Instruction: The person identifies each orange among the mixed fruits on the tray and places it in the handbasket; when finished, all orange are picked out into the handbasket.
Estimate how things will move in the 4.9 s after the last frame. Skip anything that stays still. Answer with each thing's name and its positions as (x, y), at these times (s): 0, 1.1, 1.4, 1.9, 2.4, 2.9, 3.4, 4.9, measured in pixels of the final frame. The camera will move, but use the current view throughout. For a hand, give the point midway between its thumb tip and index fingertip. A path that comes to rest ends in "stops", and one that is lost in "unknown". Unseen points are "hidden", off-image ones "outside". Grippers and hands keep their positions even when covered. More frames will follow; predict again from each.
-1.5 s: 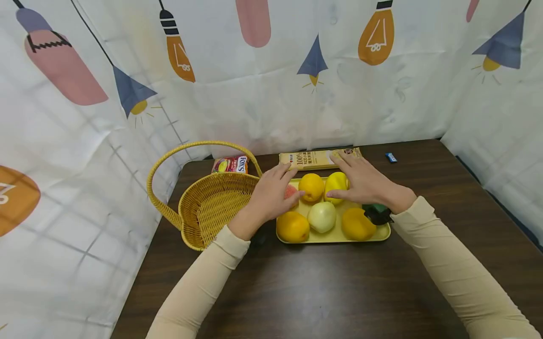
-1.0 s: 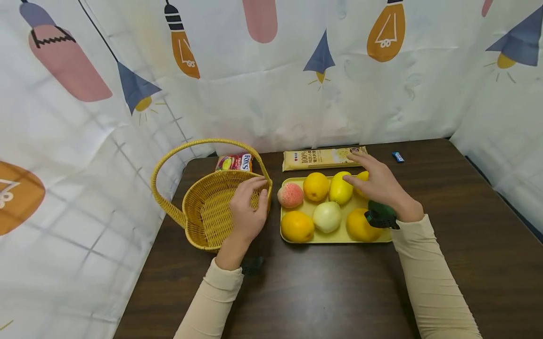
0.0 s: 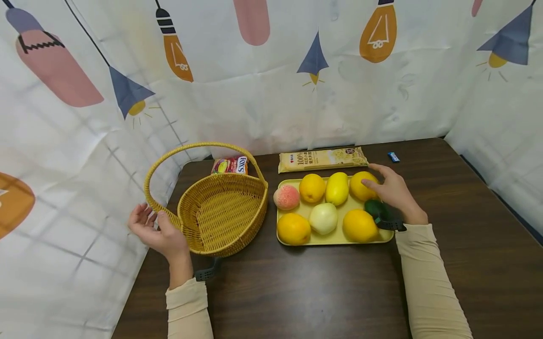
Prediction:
orange: (363, 186) (366, 184) (368, 184) (374, 169) (343, 166) (310, 182) (291, 195) (227, 220)
left hand: (138, 209) (171, 216) stops
right hand: (360, 172) (360, 181) (362, 178) (367, 163) (337, 162) (302, 179) (283, 192) (213, 221)

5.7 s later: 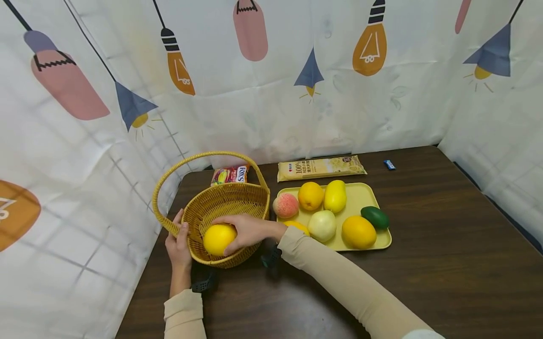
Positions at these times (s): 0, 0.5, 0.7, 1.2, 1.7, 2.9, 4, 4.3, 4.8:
right hand: (207, 242) (206, 247) (205, 248) (203, 247) (206, 243) (260, 228) (275, 235) (278, 239) (281, 242)

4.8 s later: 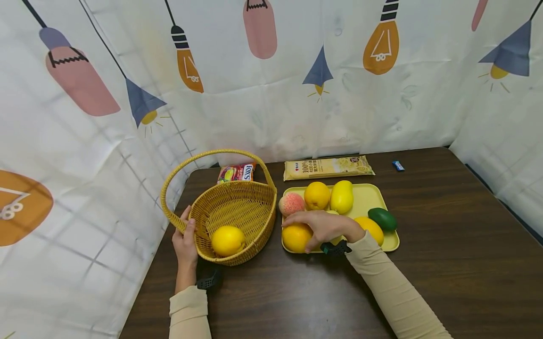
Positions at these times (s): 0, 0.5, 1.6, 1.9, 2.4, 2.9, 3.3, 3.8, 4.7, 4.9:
orange: (298, 237) (299, 237) (286, 214) (279, 214) (274, 212) (254, 209) (240, 211) (232, 208) (232, 212) (233, 215)
right hand: (286, 241) (287, 239) (274, 212) (267, 213) (262, 210) (241, 205) (225, 209) (216, 206) (215, 209) (216, 212)

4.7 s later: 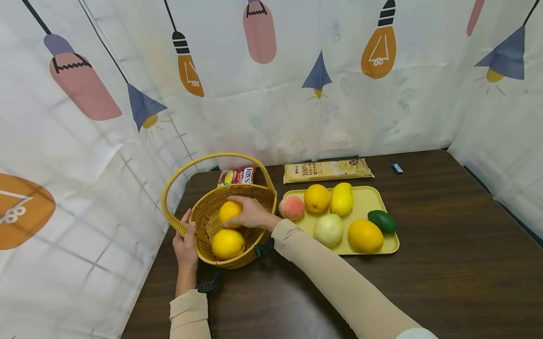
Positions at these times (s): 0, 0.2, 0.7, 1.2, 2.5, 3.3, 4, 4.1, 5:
right hand: (216, 212) (216, 215) (218, 219) (217, 218) (221, 212) (244, 217) (281, 220) (287, 220) (342, 208)

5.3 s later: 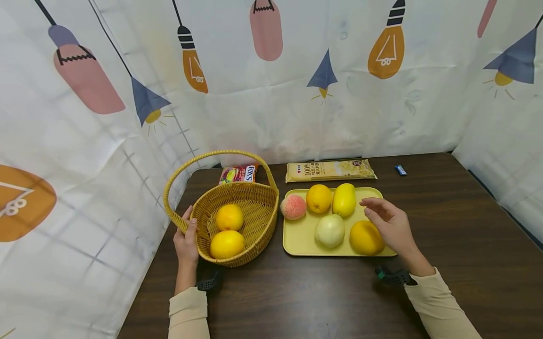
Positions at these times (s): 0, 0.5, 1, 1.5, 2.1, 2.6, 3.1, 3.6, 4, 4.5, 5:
orange: (367, 238) (367, 238) (367, 238) (367, 238) (365, 239) (363, 239) (364, 237) (365, 227) (360, 210) (339, 204) (309, 212)
right hand: (359, 207) (372, 209) (376, 211) (369, 224) (358, 234) (353, 237) (352, 236) (358, 223) (354, 205) (328, 198) (296, 210)

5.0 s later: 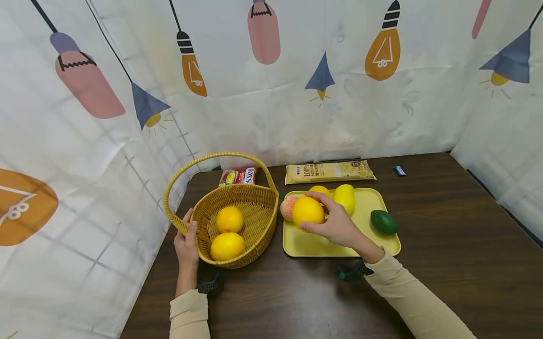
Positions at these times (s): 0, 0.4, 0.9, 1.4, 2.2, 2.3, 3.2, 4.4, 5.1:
orange: (308, 213) (287, 218) (271, 218) (269, 220) (255, 217) (253, 218) (244, 214) (239, 216) (240, 218)
right hand: (295, 211) (272, 217) (258, 217) (255, 220) (240, 217) (237, 217) (229, 213) (225, 213) (224, 217)

